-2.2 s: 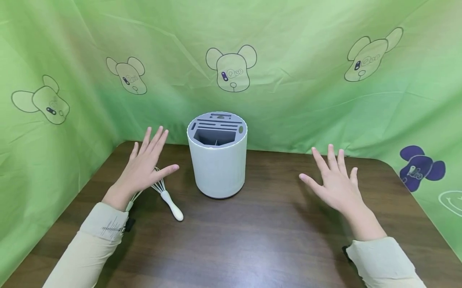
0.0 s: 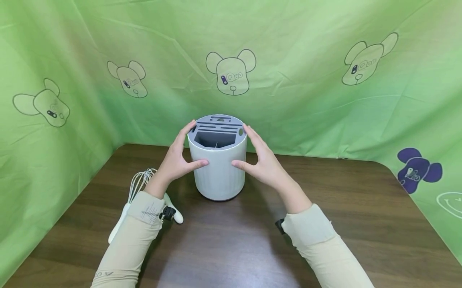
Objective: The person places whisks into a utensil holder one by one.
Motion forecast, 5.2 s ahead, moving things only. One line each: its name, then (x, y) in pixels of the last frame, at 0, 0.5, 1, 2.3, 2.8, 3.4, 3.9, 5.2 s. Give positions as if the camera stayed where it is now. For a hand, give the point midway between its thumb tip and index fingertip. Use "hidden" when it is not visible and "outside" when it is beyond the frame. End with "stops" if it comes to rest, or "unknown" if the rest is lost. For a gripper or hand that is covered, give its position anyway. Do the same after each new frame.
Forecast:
white cylindrical utensil holder with gray slotted top: (218, 157) (218, 157) (219, 157) (223, 163) (225, 166) (228, 171) (233, 175) (246, 189)
left hand: (214, 142) (213, 146) (214, 146) (220, 153) (223, 156) (226, 162) (230, 167) (242, 185)
right hand: (249, 143) (246, 146) (247, 147) (252, 151) (255, 154) (260, 159) (265, 164) (282, 182)

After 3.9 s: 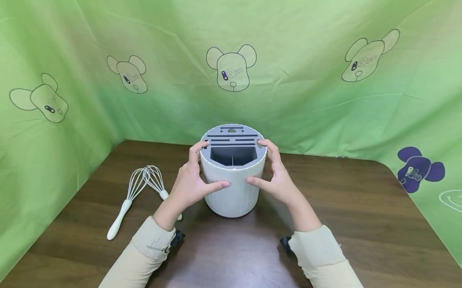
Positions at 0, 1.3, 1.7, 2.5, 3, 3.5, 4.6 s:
white cylindrical utensil holder with gray slotted top: (232, 171) (246, 185) (252, 191) (259, 203) (262, 210) stops
left hand: (230, 163) (242, 181) (246, 188) (251, 203) (252, 211) (250, 205) (234, 184)
right hand: (266, 161) (282, 178) (289, 187) (298, 203) (302, 211) (299, 203) (295, 202)

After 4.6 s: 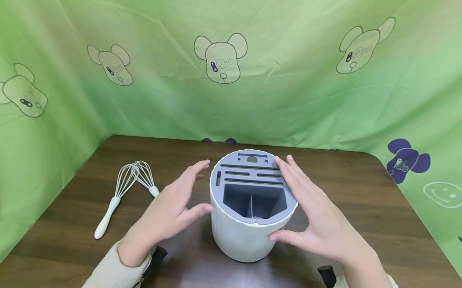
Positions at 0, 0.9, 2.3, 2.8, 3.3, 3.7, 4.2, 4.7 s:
white whisk: (153, 189) (153, 189) (157, 192) (160, 192) (161, 192) (161, 192) (161, 188) (164, 185)
left hand: (224, 183) (175, 175) (175, 200) (174, 196) (172, 198) (173, 202) (173, 194) (177, 190)

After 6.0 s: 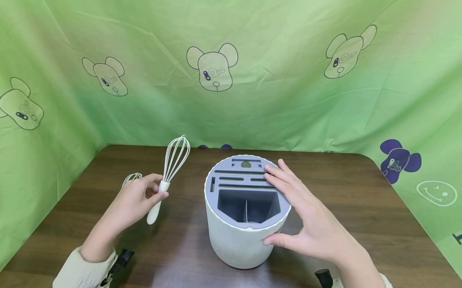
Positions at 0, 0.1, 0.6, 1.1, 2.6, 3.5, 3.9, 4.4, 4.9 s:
white whisk: (165, 182) (165, 182) (168, 185) (169, 183) (179, 177) (188, 166) (194, 160) (205, 158) (223, 162)
left hand: (179, 188) (179, 188) (182, 190) (184, 189) (197, 187) (206, 176) (212, 170) (223, 168) (240, 170)

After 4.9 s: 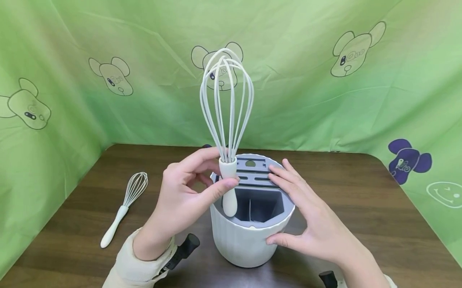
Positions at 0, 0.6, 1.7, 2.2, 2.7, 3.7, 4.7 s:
white whisk: (228, 162) (247, 166) (267, 193) (270, 201) (271, 209) stops
left hand: (245, 170) (264, 175) (284, 202) (284, 210) (284, 211) (270, 200) (245, 196)

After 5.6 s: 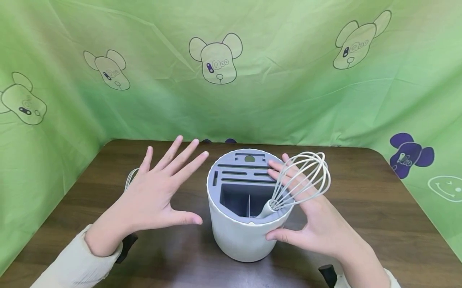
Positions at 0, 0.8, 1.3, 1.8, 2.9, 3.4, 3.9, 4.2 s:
left hand: (218, 187) (184, 180) (164, 175) (151, 169) (138, 180) (139, 190) (139, 197) (139, 201)

